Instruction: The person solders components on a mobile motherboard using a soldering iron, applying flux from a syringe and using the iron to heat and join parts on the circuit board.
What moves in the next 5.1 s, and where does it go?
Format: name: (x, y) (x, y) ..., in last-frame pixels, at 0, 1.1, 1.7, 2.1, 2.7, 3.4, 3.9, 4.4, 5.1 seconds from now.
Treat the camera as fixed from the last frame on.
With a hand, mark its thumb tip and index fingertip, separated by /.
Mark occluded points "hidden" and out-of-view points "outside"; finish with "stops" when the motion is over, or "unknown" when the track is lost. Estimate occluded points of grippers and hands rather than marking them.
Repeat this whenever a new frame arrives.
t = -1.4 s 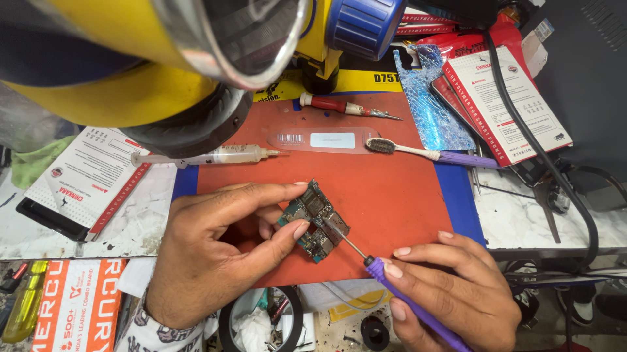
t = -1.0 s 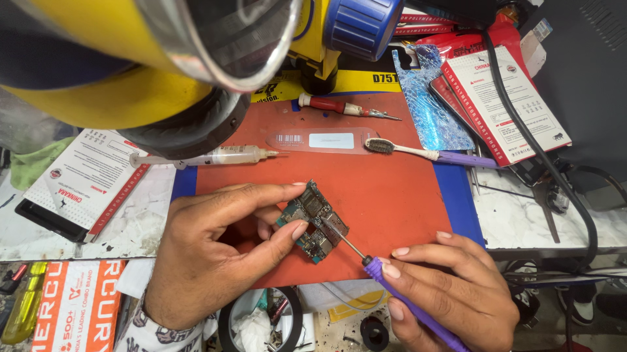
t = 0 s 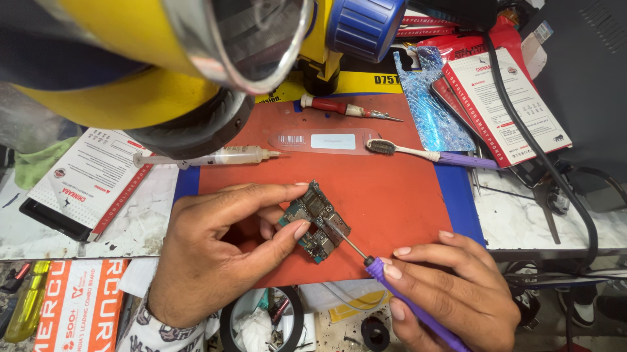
small green phone motherboard: (315, 222) (315, 221) (313, 222) (301, 236) (311, 240) stops
purple-handled blade tool: (396, 286) (397, 286) (405, 288) (405, 295) (399, 299) (397, 298) (399, 296) stops
left hand: (301, 233)/(301, 186) (299, 232)/(300, 186) (297, 223)/(304, 184) (291, 211)/(305, 177) (306, 233)/(319, 200) stops
right hand: (396, 296)/(393, 264) (396, 296)/(392, 272) (404, 293)/(403, 272) (403, 298)/(405, 278) (401, 298)/(398, 285) (398, 300)/(395, 285) (399, 298)/(397, 285) (399, 298)/(401, 284) (399, 299)/(402, 282)

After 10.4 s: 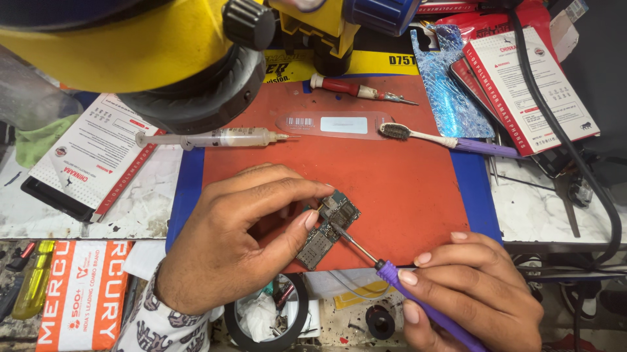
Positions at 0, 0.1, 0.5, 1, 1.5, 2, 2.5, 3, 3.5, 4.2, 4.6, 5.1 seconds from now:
purple-handled blade tool: (408, 288) (408, 288) (408, 289) (407, 290) (407, 291) (408, 290) (409, 289) (431, 292) (429, 293) (432, 288) stops
left hand: (313, 219)/(327, 191) (313, 219)/(327, 191) (314, 220)/(327, 189) (312, 219)/(326, 190) (312, 219)/(326, 190) (311, 218)/(327, 189) (321, 228)/(333, 181) (312, 254)/(338, 168) (312, 257)/(339, 164) (306, 252)/(337, 167) stops
right hand: (408, 292)/(409, 275) (408, 292)/(410, 275) (409, 292)/(409, 276) (410, 292)/(409, 277) (410, 293)/(410, 278) (410, 293)/(410, 278) (410, 292)/(411, 275) (431, 297)/(434, 279) (426, 298)/(434, 278) (430, 298)/(436, 274) (433, 299)/(437, 275) (436, 298)/(438, 270)

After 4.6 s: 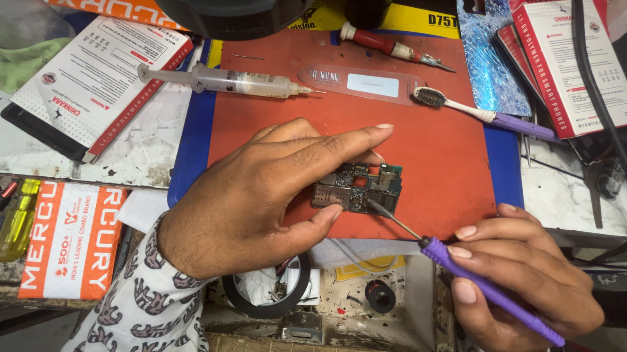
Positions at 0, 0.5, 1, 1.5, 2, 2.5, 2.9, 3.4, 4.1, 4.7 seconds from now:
left hand: (332, 216)/(384, 122) (335, 216)/(384, 125) (335, 217)/(385, 126) (333, 219)/(381, 127) (334, 217)/(384, 128) (332, 219)/(383, 130) (333, 219)/(382, 133) stops

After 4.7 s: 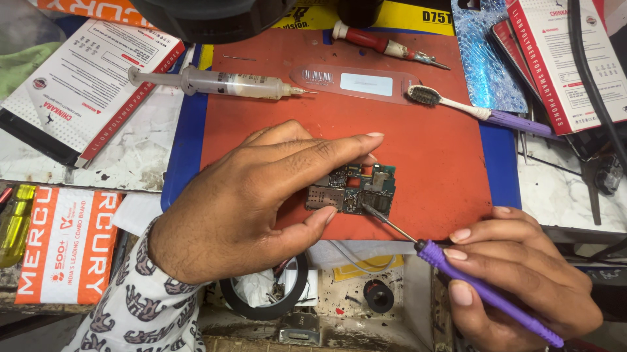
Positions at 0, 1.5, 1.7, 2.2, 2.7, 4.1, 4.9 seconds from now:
purple-handled blade tool: (452, 269) (455, 269) (456, 266) (459, 272) (472, 276) (476, 275) (469, 268)
right hand: (453, 276)/(459, 250) (456, 274)/(463, 248) (460, 272)/(465, 246) (460, 277)/(468, 253) (472, 276)/(478, 259) (477, 273)/(480, 255) (472, 269)/(478, 248)

